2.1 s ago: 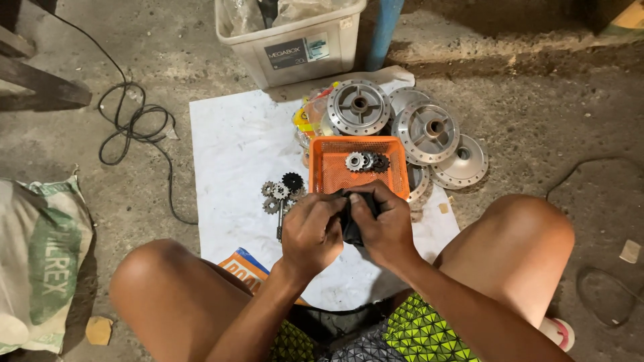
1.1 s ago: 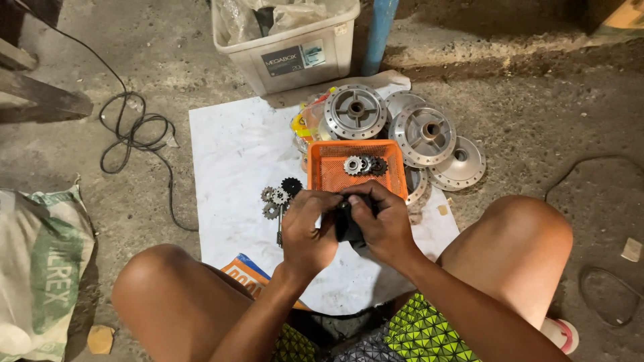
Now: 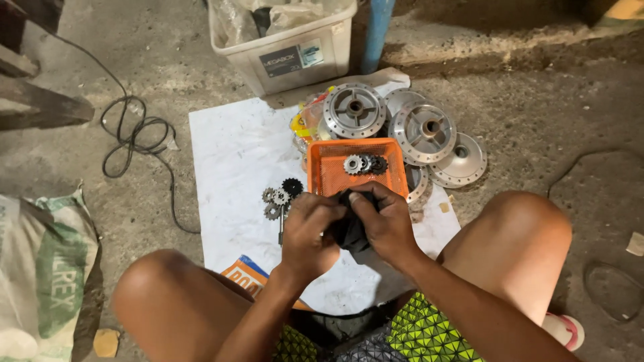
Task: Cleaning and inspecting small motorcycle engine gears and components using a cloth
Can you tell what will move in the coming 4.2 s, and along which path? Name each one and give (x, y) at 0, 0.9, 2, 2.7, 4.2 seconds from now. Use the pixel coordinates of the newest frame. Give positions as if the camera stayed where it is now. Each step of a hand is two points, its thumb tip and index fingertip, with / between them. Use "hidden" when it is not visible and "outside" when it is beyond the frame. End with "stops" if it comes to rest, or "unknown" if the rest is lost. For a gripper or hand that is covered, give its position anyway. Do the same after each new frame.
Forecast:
black cloth: (350, 223) (350, 227) (349, 213) (348, 226) (365, 215)
left hand: (334, 215)/(346, 216) (336, 204)/(343, 209) (334, 203)/(338, 198) (341, 210)/(345, 214) (334, 201)/(341, 190)
right hand: (352, 200)/(346, 196) (347, 208)/(342, 201) (361, 200)/(355, 191) (350, 207)/(350, 205) (388, 175)/(375, 173)

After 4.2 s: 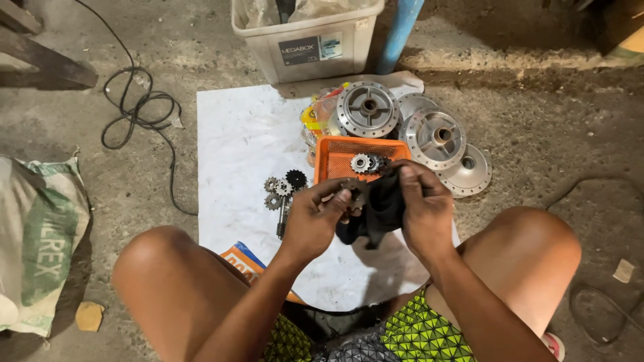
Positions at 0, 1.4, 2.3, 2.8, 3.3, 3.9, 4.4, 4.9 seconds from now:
black cloth: (377, 209) (353, 229) (369, 214) (424, 204) (389, 218) (326, 202) (330, 200) (346, 199)
small dark metal gear: (351, 197) (330, 202) (337, 201) (336, 165) (341, 160) stops
silver toothed sprocket: (289, 203) (289, 203) (289, 203) (289, 203) (289, 203) hidden hidden (279, 177)
left hand: (347, 193)/(353, 182) (304, 168)/(359, 168) (318, 172)/(345, 181) (345, 166)/(339, 162) (347, 161)/(339, 163) (261, 187)/(259, 184) (287, 208)/(280, 204) (282, 179)/(278, 178)
right hand: (405, 171)/(391, 168) (358, 224)/(351, 206) (403, 164)/(395, 184) (453, 171)/(434, 182) (412, 197)/(396, 202) (350, 185)/(340, 198) (353, 185)/(340, 192) (365, 170)/(362, 174)

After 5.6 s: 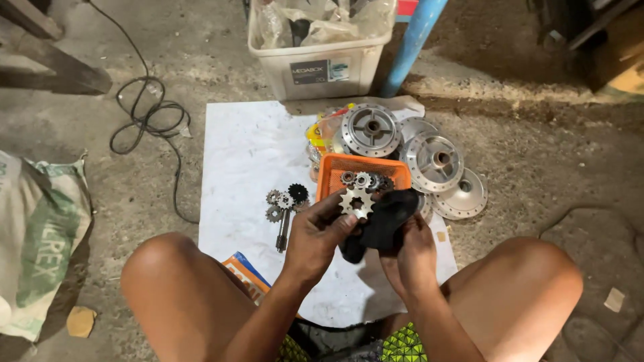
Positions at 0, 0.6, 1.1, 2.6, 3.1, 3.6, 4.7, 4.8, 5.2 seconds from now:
black cloth: (384, 221) (372, 244) (382, 235) (379, 240) (375, 236) (372, 257) (378, 238) (373, 237) (373, 248)
silver toothed sprocket: (356, 203) (364, 209) (361, 208) (373, 212) (369, 210) (374, 220) (372, 217) (369, 213) (377, 216)
left hand: (354, 220)/(345, 192) (366, 230)/(361, 201) (350, 221)/(354, 197) (356, 220)/(365, 193) (365, 230)/(367, 196) (371, 247)/(370, 210) (361, 235)/(360, 203) (358, 233)/(356, 202) (364, 237)/(366, 205)
right hand: (406, 206)/(390, 196) (380, 218)/(378, 223) (417, 201)/(404, 200) (397, 216)/(413, 205) (371, 228)/(375, 210) (376, 227)/(383, 221) (358, 246)/(370, 216) (351, 242)/(367, 215) (375, 236)/(374, 224)

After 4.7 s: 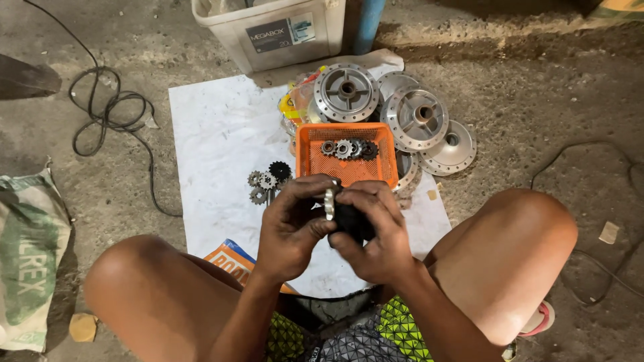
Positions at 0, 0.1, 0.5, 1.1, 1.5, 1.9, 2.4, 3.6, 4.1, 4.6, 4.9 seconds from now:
black cloth: (351, 219) (347, 218) (349, 229) (337, 242) (361, 196) (349, 251) (365, 226) (354, 245) (355, 233) (358, 233) (355, 238)
silver toothed sprocket: (330, 203) (325, 200) (329, 204) (332, 197) (332, 192) (346, 197) (348, 196) (343, 209) (337, 204) (334, 207) (336, 201)
left hand: (334, 218)/(329, 183) (330, 216)/(325, 182) (334, 221)/(334, 185) (338, 217)/(332, 173) (325, 210)/(328, 183) (349, 219)/(348, 186) (351, 217)/(348, 176) (359, 229)/(348, 184) (338, 211)/(340, 175) (341, 215)/(342, 184) (341, 211)/(334, 180)
right hand: (329, 231)/(341, 197) (324, 226)/(337, 195) (350, 216)/(347, 204) (344, 213)/(344, 193) (351, 209)/(346, 197) (353, 209)/(353, 192) (361, 205)/(353, 194) (363, 205)/(362, 200) (367, 211)/(365, 201) (357, 214)/(358, 205) (360, 210)/(358, 202)

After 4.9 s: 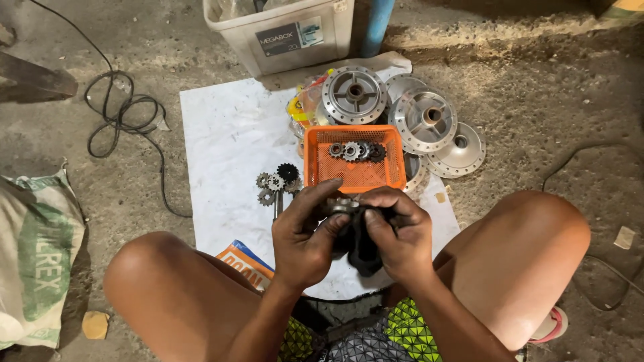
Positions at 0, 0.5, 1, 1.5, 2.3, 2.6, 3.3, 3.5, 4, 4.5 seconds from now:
left hand: (348, 215)/(341, 185) (353, 221)/(350, 205) (344, 212)/(339, 194) (348, 215)/(335, 199) (343, 203)/(331, 177) (346, 209)/(338, 183) (350, 211)/(347, 199) (352, 212)/(351, 201) (341, 208)/(332, 188) (345, 209)/(333, 199)
right hand: (367, 213)/(365, 206) (370, 216)/(361, 213) (389, 196)/(368, 190) (360, 216)/(353, 205) (386, 198)/(366, 192) (371, 205)/(358, 197) (365, 212)/(356, 202) (367, 199)/(356, 197) (364, 209)/(354, 198) (360, 211)/(353, 204)

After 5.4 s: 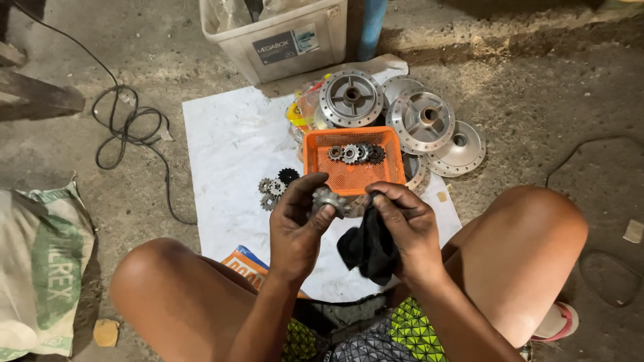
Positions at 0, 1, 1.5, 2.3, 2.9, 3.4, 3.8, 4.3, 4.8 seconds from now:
black cloth: (368, 246) (359, 255) (356, 260) (359, 246) (355, 251) (358, 245) (358, 246) (364, 231) (356, 246)
silver toothed sprocket: (329, 202) (335, 213) (332, 207) (322, 198) (340, 205) (340, 204) (338, 199) (335, 200) (342, 208)
left hand: (332, 205)/(323, 178) (342, 218)/(338, 204) (336, 211)/(334, 198) (325, 202)/(322, 183) (349, 211)/(343, 195) (347, 209)/(343, 197) (344, 203)/(338, 188) (341, 208)/(327, 194) (348, 214)/(330, 206)
right hand: (378, 201)/(371, 192) (352, 225)/(350, 210) (349, 221)/(345, 205) (366, 208)/(360, 191) (362, 209)/(354, 200) (361, 205)/(355, 198) (375, 192)/(367, 186) (370, 195)/(375, 189) (362, 207)/(360, 203)

